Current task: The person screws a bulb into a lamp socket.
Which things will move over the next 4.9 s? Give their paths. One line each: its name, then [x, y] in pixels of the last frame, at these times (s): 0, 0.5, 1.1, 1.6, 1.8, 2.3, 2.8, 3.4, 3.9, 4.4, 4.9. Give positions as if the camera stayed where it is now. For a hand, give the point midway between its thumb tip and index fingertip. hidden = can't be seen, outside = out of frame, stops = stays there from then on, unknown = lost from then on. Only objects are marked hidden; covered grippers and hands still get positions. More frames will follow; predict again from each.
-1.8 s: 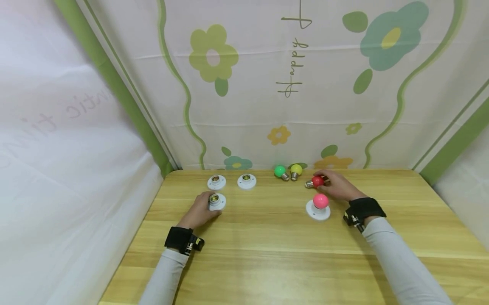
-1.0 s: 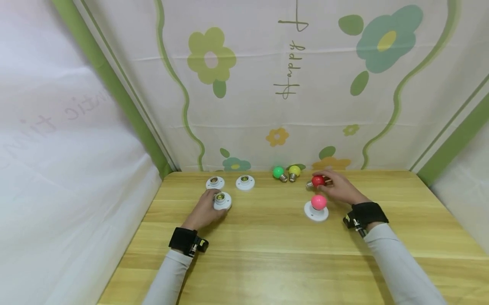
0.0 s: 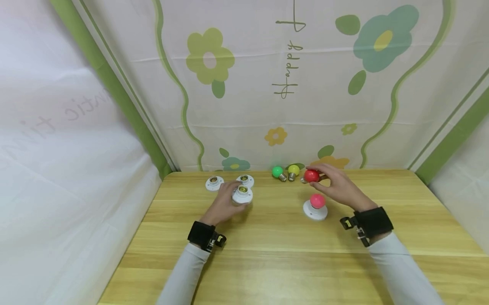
white lamp socket: [243, 194] [255, 192] [267, 195] [272, 196] [273, 197] [275, 199] [275, 200] stops
red light bulb: [311, 176] [303, 178] [294, 181] [285, 181] [283, 182] [280, 185] stops
left hand: [244, 197] [257, 194] [270, 196] [278, 197] [280, 198] [282, 199] [283, 198] [285, 199] stops
right hand: [309, 178] [301, 181] [292, 185] [284, 184] [283, 184] [279, 188] stops

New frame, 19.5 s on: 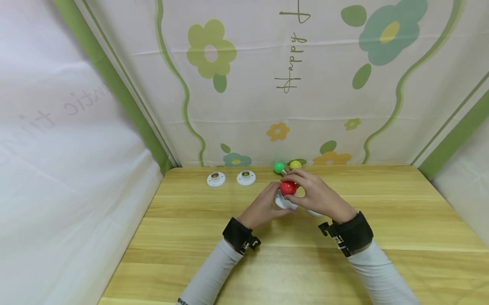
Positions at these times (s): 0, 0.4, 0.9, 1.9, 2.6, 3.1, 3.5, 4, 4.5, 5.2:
left hand: [293, 198] [289, 197] [284, 195] [284, 194] [281, 192] [275, 187] [262, 178] [255, 171] [250, 173] [249, 176]
right hand: [284, 191] [285, 192] [287, 194] [289, 197] [290, 196] [293, 185] [297, 173] [299, 168] stops

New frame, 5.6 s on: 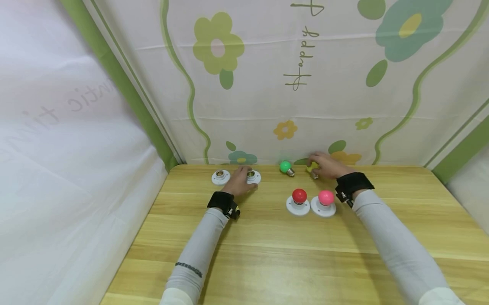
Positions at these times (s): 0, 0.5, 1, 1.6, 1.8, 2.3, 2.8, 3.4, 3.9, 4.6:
white lamp socket: [253, 176] [252, 178] [253, 179] [252, 179] [254, 181] [260, 182] [269, 189] [279, 200] [285, 206] [285, 210]
yellow light bulb: [312, 169] [317, 171] [319, 170] [320, 168] [320, 168] [318, 170] [312, 176] [302, 183] [295, 190] [291, 196]
left hand: [255, 177] [254, 178] [254, 179] [254, 180] [256, 180] [262, 183] [272, 190] [283, 202] [291, 207] [294, 208]
right hand: [312, 170] [315, 169] [318, 169] [318, 167] [317, 168] [314, 172] [310, 178] [302, 186] [294, 194] [289, 199]

